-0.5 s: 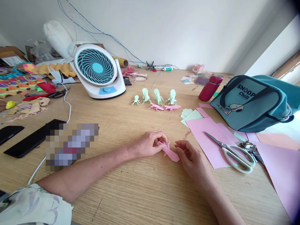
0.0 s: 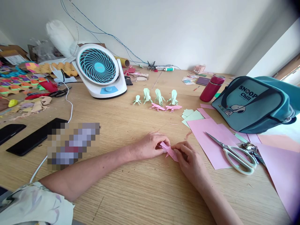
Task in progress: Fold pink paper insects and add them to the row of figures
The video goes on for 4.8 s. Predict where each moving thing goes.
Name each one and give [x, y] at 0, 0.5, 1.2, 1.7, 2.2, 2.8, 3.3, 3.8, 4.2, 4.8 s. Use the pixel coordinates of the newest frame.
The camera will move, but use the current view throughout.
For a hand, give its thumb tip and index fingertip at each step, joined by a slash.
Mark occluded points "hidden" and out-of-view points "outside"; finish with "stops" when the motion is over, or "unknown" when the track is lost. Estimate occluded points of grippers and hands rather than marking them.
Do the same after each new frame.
pink folded paper insect: [170, 151] [170, 151] [170, 151] [170, 152] [168, 150] [171, 152] [172, 156] [172, 156] [174, 152] [176, 155]
left hand: [167, 150]/[169, 149] [168, 150]/[170, 149] [165, 151]/[168, 151] [165, 151]/[168, 150] [165, 152]/[168, 150] [167, 152]/[170, 149] [166, 151]/[170, 152] [166, 153]/[170, 152] [167, 149]/[171, 147] [168, 152]/[173, 154]
right hand: [176, 150]/[171, 152] [171, 154]/[169, 151] [171, 154]/[167, 150] [172, 155]/[172, 152] [173, 154]/[169, 153] [171, 153]/[171, 151] [172, 147]/[170, 150] [174, 147]/[175, 151] [176, 142]/[175, 148] [171, 146]/[172, 154]

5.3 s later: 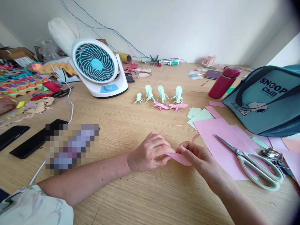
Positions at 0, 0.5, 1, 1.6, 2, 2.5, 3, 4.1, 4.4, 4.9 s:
pink folded paper insect: [178, 157] [174, 150] [174, 151] [165, 136] [166, 137] [167, 137] [167, 139] [169, 135] [175, 140] [173, 141]
left hand: [172, 156]/[174, 154] [170, 151]/[169, 149] [171, 154]/[171, 150] [162, 139]/[162, 136] [164, 142]/[162, 135] [163, 139]/[164, 137] [167, 141]/[165, 143] [168, 137]/[166, 138] [172, 144]/[170, 142] [173, 149]/[173, 138]
right hand: [179, 147]/[178, 154] [177, 154]/[175, 153] [177, 155]/[175, 155] [186, 145]/[186, 137] [187, 143]/[187, 138] [187, 143]/[186, 141] [187, 146]/[183, 143] [181, 148]/[177, 149] [175, 149]/[173, 149] [174, 150]/[174, 153]

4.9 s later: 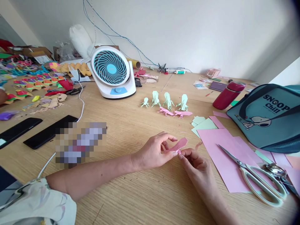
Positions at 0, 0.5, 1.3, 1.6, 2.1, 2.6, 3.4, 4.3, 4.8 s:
pink folded paper insect: [178, 146] [174, 149] [172, 151] [173, 151] [173, 151] [173, 152] [175, 153] [175, 153] [170, 146]
left hand: [178, 154]/[178, 143] [179, 155]/[174, 157] [175, 154]/[171, 159] [176, 155]/[171, 159] [174, 154]/[171, 160] [176, 154]/[171, 161] [177, 155]/[173, 162] [178, 156]/[172, 162] [174, 148]/[168, 155]

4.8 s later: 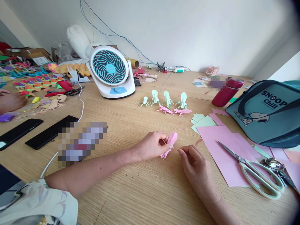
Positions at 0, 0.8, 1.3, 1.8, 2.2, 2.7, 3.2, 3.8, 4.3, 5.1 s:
pink folded paper insect: [170, 143] [166, 142] [154, 124] [153, 125] [151, 118] [151, 107] stops
left hand: [174, 145]/[168, 152] [165, 150]/[163, 147] [152, 125]/[151, 125] [151, 127]/[150, 125] [148, 120]/[148, 121] [149, 109]/[149, 107] [149, 109]/[148, 109] [147, 106]/[144, 113] [152, 110]/[150, 110] [150, 109]/[147, 112]

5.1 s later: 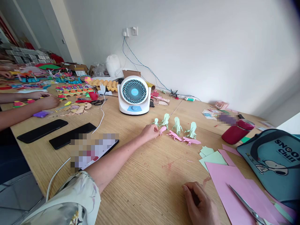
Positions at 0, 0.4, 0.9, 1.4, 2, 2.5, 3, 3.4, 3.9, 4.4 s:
left hand: [161, 132]/[157, 133] [163, 134]/[161, 133] [164, 131]/[162, 129] [162, 128]/[162, 125] [157, 127]/[159, 125] [156, 128]/[155, 124] [157, 139]/[156, 135] [160, 154]/[158, 155] [162, 157]/[157, 160] [164, 159]/[158, 163]
right hand: [184, 187]/[183, 194] [184, 186]/[183, 194] [185, 186]/[183, 194] [184, 186]/[183, 194] [183, 186]/[182, 193] [184, 187]/[183, 194] [185, 185]/[184, 195] [187, 184]/[185, 194] [191, 185]/[191, 197] [193, 185]/[195, 198]

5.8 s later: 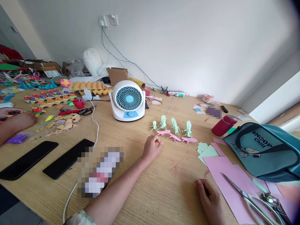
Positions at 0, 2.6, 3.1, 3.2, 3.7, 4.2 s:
left hand: [160, 143]/[159, 143] [161, 135]/[162, 132] [155, 132]/[159, 129] [154, 132]/[158, 130] [169, 156]/[172, 156] [168, 155]/[170, 156]

